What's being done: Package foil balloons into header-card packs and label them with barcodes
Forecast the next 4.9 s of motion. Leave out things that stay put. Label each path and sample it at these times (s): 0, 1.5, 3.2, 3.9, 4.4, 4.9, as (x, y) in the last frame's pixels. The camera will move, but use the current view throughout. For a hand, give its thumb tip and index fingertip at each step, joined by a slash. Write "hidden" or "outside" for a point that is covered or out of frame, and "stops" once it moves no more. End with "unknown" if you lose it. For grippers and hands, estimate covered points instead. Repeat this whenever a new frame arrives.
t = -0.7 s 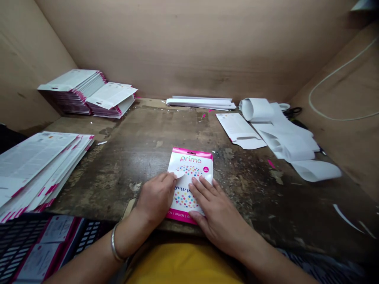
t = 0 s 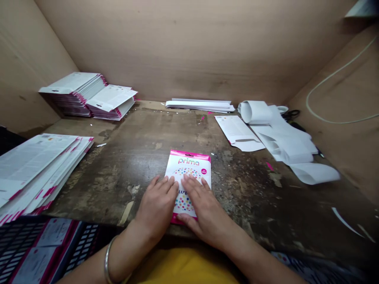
white barcode label: hidden hidden hidden (189, 178) (183, 185) (183, 183)
left hand: (175, 193)/(179, 187) (165, 178)/(166, 183) unknown

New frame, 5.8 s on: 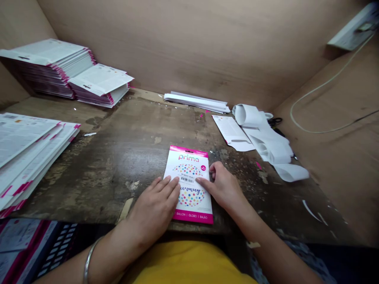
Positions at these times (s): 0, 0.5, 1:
bundle of pink and white balloon packs: (188, 182) (188, 194) outside
white paper band strip: (182, 182) (188, 187) outside
white barcode label: (187, 179) (188, 189) outside
left hand: (173, 200)/(182, 189) (188, 197)/(180, 178) outside

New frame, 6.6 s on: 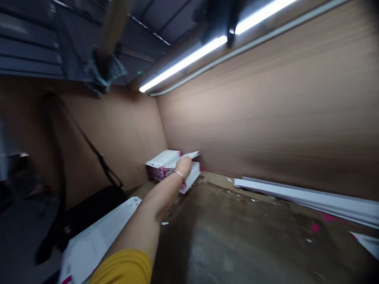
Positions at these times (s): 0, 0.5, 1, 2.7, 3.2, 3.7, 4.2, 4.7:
bundle of pink and white balloon packs: (185, 159) (212, 203) outside outside outside outside hidden hidden
white paper band strip: hidden hidden hidden hidden (300, 192) outside hidden outside

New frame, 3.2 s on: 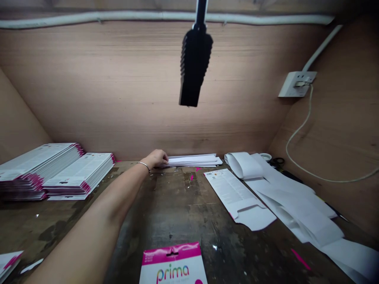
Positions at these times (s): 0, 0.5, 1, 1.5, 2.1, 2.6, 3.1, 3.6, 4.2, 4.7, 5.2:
bundle of pink and white balloon packs: (173, 275) outside outside outside outside outside outside outside outside outside outside
white paper band strip: (188, 159) (206, 177) outside outside outside outside outside outside outside outside outside
left hand: (168, 163)/(167, 161) (183, 193)/(182, 194) outside outside outside outside outside outside outside unknown

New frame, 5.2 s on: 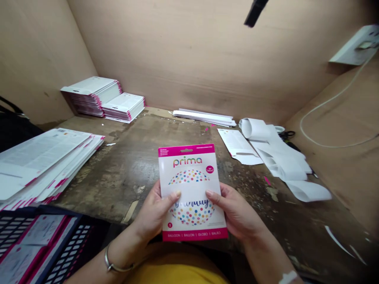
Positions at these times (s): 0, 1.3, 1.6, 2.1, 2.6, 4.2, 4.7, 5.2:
white paper band strip: (191, 191) (187, 185) (187, 186) (183, 182) (181, 181) hidden hidden (190, 185)
left hand: (182, 191)/(176, 176) (171, 185)/(175, 188) (172, 187)/(175, 191) (174, 184)/(177, 186) (174, 186)/(176, 185) unknown
right hand: (205, 192)/(198, 184) (197, 185)/(196, 183) (204, 188)/(207, 177) (174, 211)/(173, 186) (187, 210)/(180, 191) unknown

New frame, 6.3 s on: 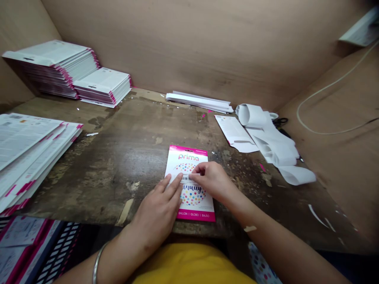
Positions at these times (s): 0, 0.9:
right hand: (191, 176)/(193, 178) (196, 183)/(191, 173)

